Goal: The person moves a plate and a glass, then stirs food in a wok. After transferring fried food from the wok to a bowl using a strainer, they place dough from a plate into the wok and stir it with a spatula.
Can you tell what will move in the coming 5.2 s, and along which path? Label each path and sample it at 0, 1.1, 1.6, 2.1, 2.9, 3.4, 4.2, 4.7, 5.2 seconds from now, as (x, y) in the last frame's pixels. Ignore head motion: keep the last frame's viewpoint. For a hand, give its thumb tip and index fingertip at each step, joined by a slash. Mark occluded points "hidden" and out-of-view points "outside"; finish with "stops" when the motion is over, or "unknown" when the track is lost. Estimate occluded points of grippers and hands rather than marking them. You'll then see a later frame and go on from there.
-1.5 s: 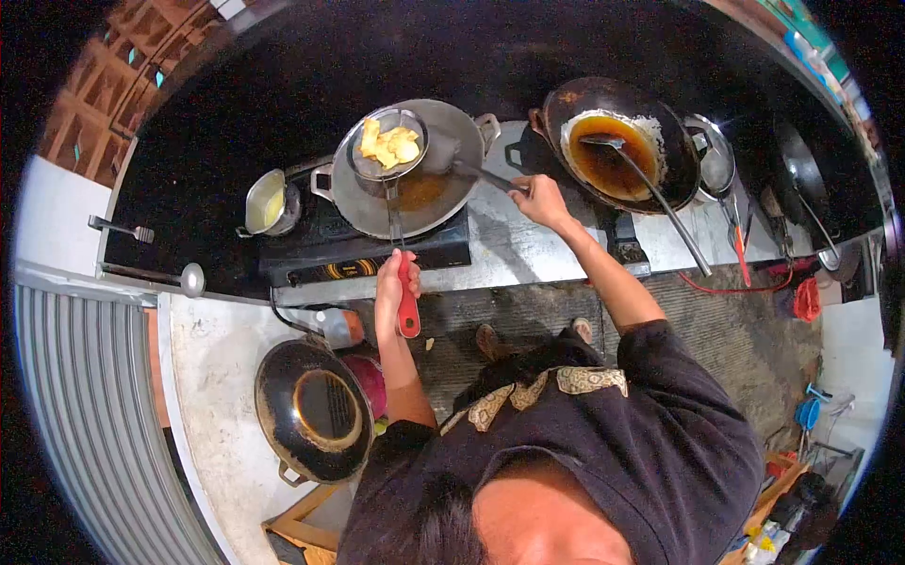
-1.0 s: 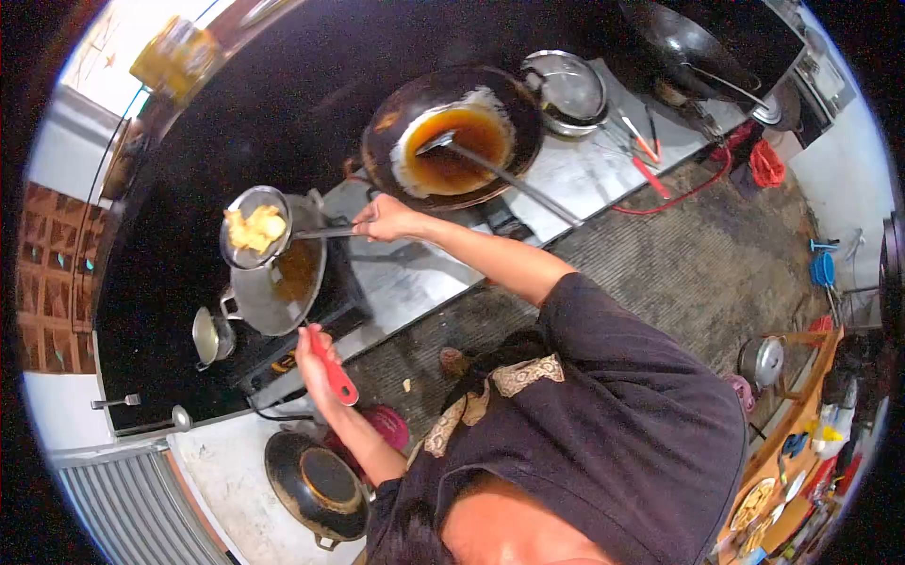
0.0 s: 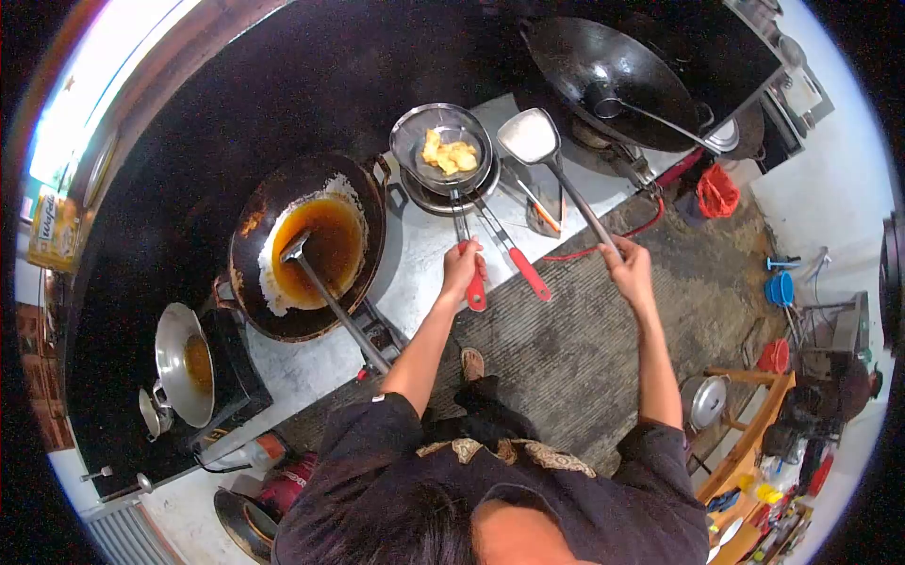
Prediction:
metal spatula: (557, 171) (456, 167) (465, 177) stops
left hand: (475, 237)/(480, 249) (505, 261)/(509, 258) (483, 253)/(474, 249) (354, 349)/(342, 326) outside outside outside outside outside
right hand: (602, 249)/(606, 240) (493, 215)/(496, 198) (525, 201)/(525, 200) (404, 338)/(356, 320) outside outside outside outside outside

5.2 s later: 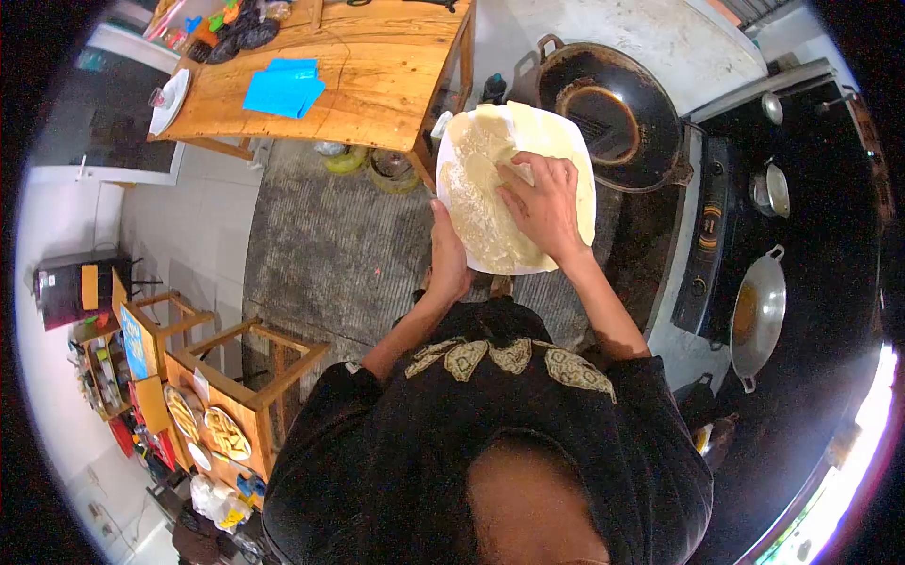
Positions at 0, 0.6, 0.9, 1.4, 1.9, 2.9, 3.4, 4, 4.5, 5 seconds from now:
white plate of raw dough slices: (515, 189) (504, 209) (502, 221) (644, 257) (751, 291) (767, 279) (769, 288) (774, 282) (767, 285) (755, 300)
thin dough strip: hidden hidden (478, 229) (669, 305) (783, 323) (778, 321) hidden hidden hidden hidden
bunch of dough strips: hidden hidden hidden hidden hidden hidden hidden (777, 286) (780, 285) (793, 313)
left hand: (434, 200)/(470, 192) (413, 192)/(451, 192) (420, 189)/(449, 192) (608, 214)/(609, 223) (744, 255)/(738, 263) (768, 245)/(760, 251) (771, 253)/(761, 262) (774, 257)/(765, 263) (769, 253)/(760, 261) (769, 255)/(759, 271)
right hand: (508, 192)/(503, 169) (488, 203)/(492, 190) (484, 223)/(489, 212) (713, 314)/(721, 303) (815, 334)/(818, 329) (804, 327)/(805, 322) (777, 315)/(782, 311) (774, 296)/(771, 306) (784, 295)/(784, 300) (807, 316)/(803, 322)

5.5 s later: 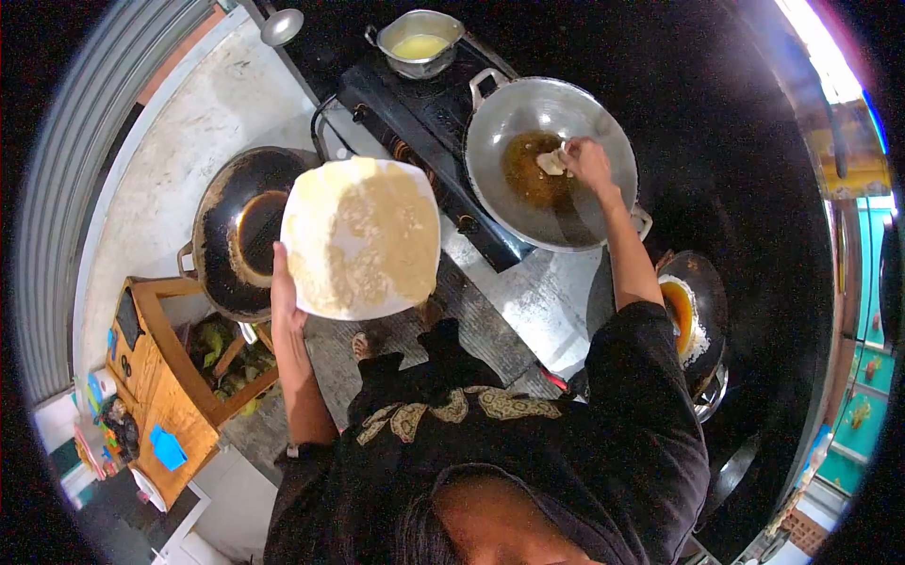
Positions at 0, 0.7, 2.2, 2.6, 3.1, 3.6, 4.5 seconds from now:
white plate of raw dough slices: (361, 239) (350, 320) (392, 532) outside (501, 554) outside outside
bunch of dough strips: (553, 161) (543, 183) hidden hidden hidden hidden hidden
stack of white plates: (149, 489) (149, 489) (149, 489) (149, 489) (88, 390) (91, 397) outside
left hand: (280, 243)/(308, 239) (276, 340)/(301, 327) outside/(438, 547) outside (564, 559)/(550, 542) outside/(499, 562) outside
right hand: (561, 151)/(573, 154) (587, 176)/(587, 167) (153, 308)/(159, 307) (126, 303)/(138, 306) (133, 299)/(137, 302) (132, 293)/(137, 294) (166, 495)/(170, 491)

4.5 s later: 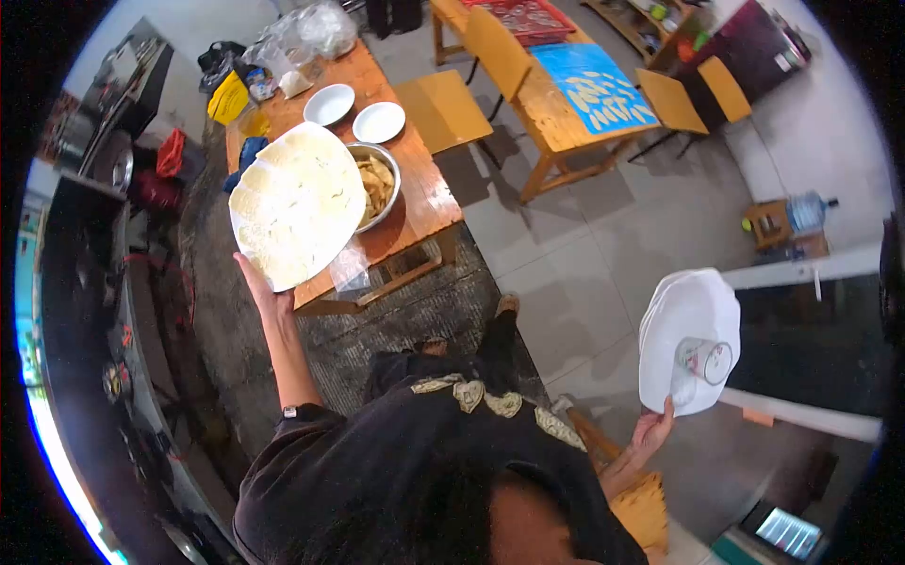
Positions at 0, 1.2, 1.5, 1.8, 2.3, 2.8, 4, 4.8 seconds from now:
white plate of raw dough slices: (296, 205) (276, 295) (285, 280) (287, 252) (295, 241) hidden (323, 282) (330, 307)
stack of white plates: (689, 340) (393, 61) (386, 65) (373, 68) (353, 74) (335, 87) stops
clear drinking glass: (703, 360) (394, 45) (384, 46) (368, 48) (346, 54) (324, 57) (313, 143) (310, 139)
large white bowl: (330, 105) (330, 105) (330, 105) (330, 105) (330, 105) (330, 105) (300, 121) (282, 107)
left hand: (237, 250)/(260, 231) (288, 327)/(286, 327) (309, 298)/(307, 304) (307, 264)/(303, 269) (314, 253)/(312, 264) unknown
right hand: (672, 398)/(674, 384) (426, 63)/(421, 63) (416, 59)/(412, 62) (402, 57)/(397, 62) (379, 55)/(384, 47) (329, 70)/(322, 57) (326, 122)/(319, 116) (331, 121)/(323, 120)

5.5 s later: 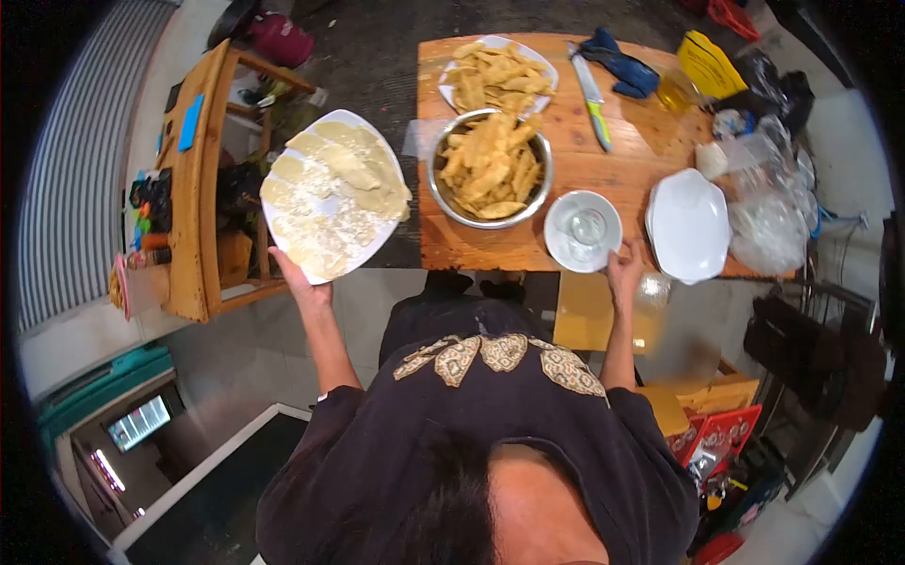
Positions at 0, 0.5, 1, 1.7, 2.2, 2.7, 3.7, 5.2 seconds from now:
white plate of raw dough slices: (334, 195) (328, 192) (325, 182) (317, 126) (315, 140) (313, 129) (316, 77) (260, 124)
clear drinking glass: (585, 229) (647, 253) (701, 279) hidden hidden hidden hidden hidden
large white bowl: (583, 232) (542, 232) (542, 232) hidden hidden hidden hidden hidden
left hand: (271, 248)/(293, 225) (268, 241)/(293, 218) (276, 221)/(305, 202) (268, 167)/(297, 154) (277, 169)/(303, 159) (283, 158)/(304, 153) (280, 102)/(297, 96) (244, 153)/(256, 151)
right hand: (612, 252)/(620, 241) (603, 318)/(611, 317) (542, 282)/(549, 287) (353, 77)/(357, 73) (320, 110)/(317, 101) (314, 104)/(313, 98) (527, 10)/(531, 10) outside

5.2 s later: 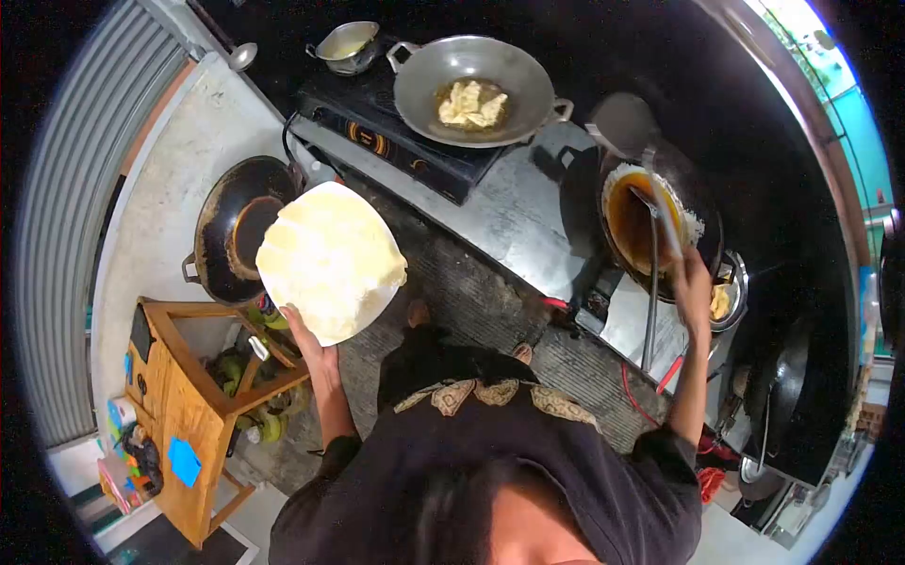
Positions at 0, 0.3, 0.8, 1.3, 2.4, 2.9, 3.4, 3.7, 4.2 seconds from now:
metal spatula: (652, 177) (494, 114) (492, 105) (499, 79) (514, 95) (490, 87) (485, 85) (490, 88) (478, 94)
white plate of raw dough slices: (331, 263) (288, 263) (287, 268) (318, 244) stops
thin dough strip: (465, 99) (465, 99) (475, 98) (460, 96) (452, 96) (453, 97) (455, 94) (454, 96) (445, 104)
bunch of dough strips: (477, 109) (477, 109) (492, 121) (478, 111) (471, 117) (477, 116) (481, 119) stops
left hand: (282, 308)/(296, 289) (239, 306)/(258, 294) (244, 310)/(265, 301) (267, 286)/(286, 275) stops
right hand: (674, 257)/(676, 255) (537, 136)/(543, 138) (520, 116)/(523, 116) (536, 94)/(537, 90) (552, 120)/(553, 113) (532, 108)/(534, 97) (522, 110)/(525, 103) (532, 118)/(533, 108) (520, 118)/(520, 109)

